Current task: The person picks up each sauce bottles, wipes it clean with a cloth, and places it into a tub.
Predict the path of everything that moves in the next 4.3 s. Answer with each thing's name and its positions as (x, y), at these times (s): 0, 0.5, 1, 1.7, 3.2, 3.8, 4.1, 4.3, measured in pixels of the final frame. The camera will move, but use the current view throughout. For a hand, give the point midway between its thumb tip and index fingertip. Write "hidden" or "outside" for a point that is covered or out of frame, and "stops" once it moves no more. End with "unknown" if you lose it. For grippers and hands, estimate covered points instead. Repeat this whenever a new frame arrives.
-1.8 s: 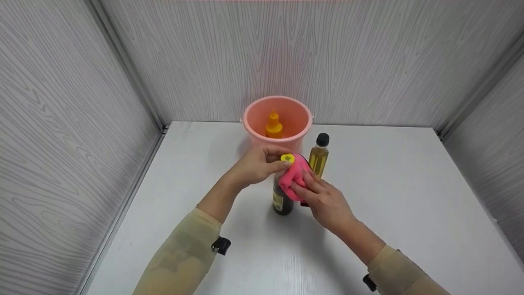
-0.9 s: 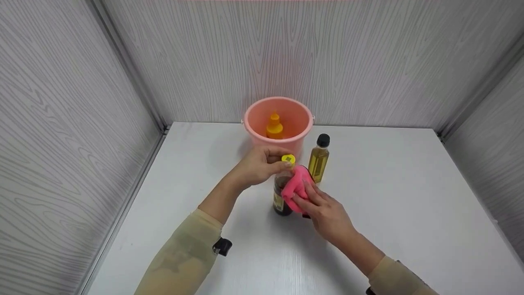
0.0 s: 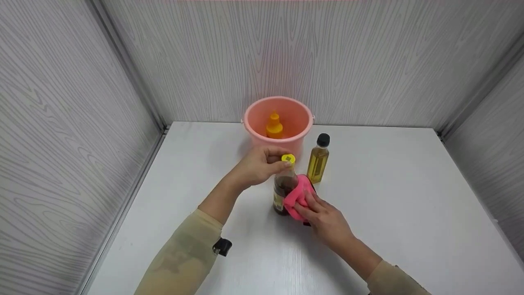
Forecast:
dark sauce bottle with yellow cap: (285, 188) (285, 189) (285, 189) (285, 189) (286, 188) (284, 185) (282, 170) (281, 158)
pink cloth with black trim: (300, 198) (300, 202) (300, 204) (302, 208) (338, 209) stops
left hand: (290, 157) (289, 157) (289, 157) (289, 157) (290, 159) (289, 152) (286, 136) (285, 123)
right hand: (296, 208) (297, 210) (297, 212) (298, 213) (326, 213) stops

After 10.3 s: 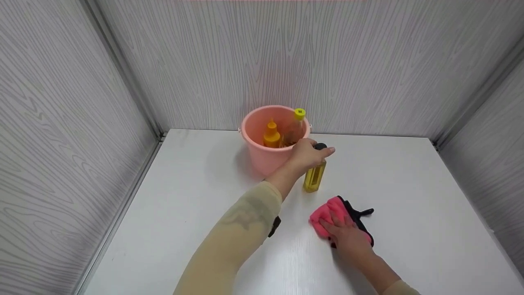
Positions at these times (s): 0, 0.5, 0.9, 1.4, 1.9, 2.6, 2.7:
yellow oil bottle with black cap: (314, 171) (315, 172) (313, 173) (301, 188) (293, 196) (290, 199) (290, 199)
left hand: (320, 143) (317, 146) (314, 153) (304, 165) (295, 177) stops

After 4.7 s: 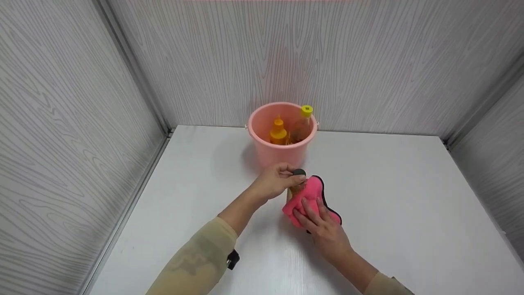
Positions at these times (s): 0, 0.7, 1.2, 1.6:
pink cloth with black trim: (308, 204) (310, 213) (312, 219) (313, 219)
right hand: (299, 215) (302, 222) (302, 227) (302, 227)

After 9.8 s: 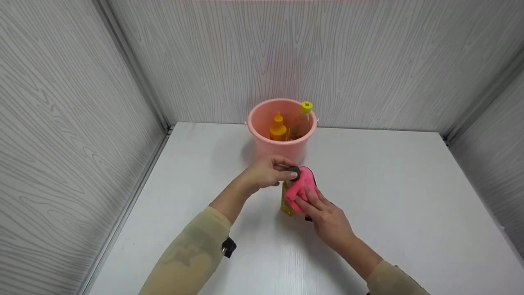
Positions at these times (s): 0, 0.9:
pink cloth with black trim: (302, 190) (303, 203)
right hand: (299, 202) (299, 214)

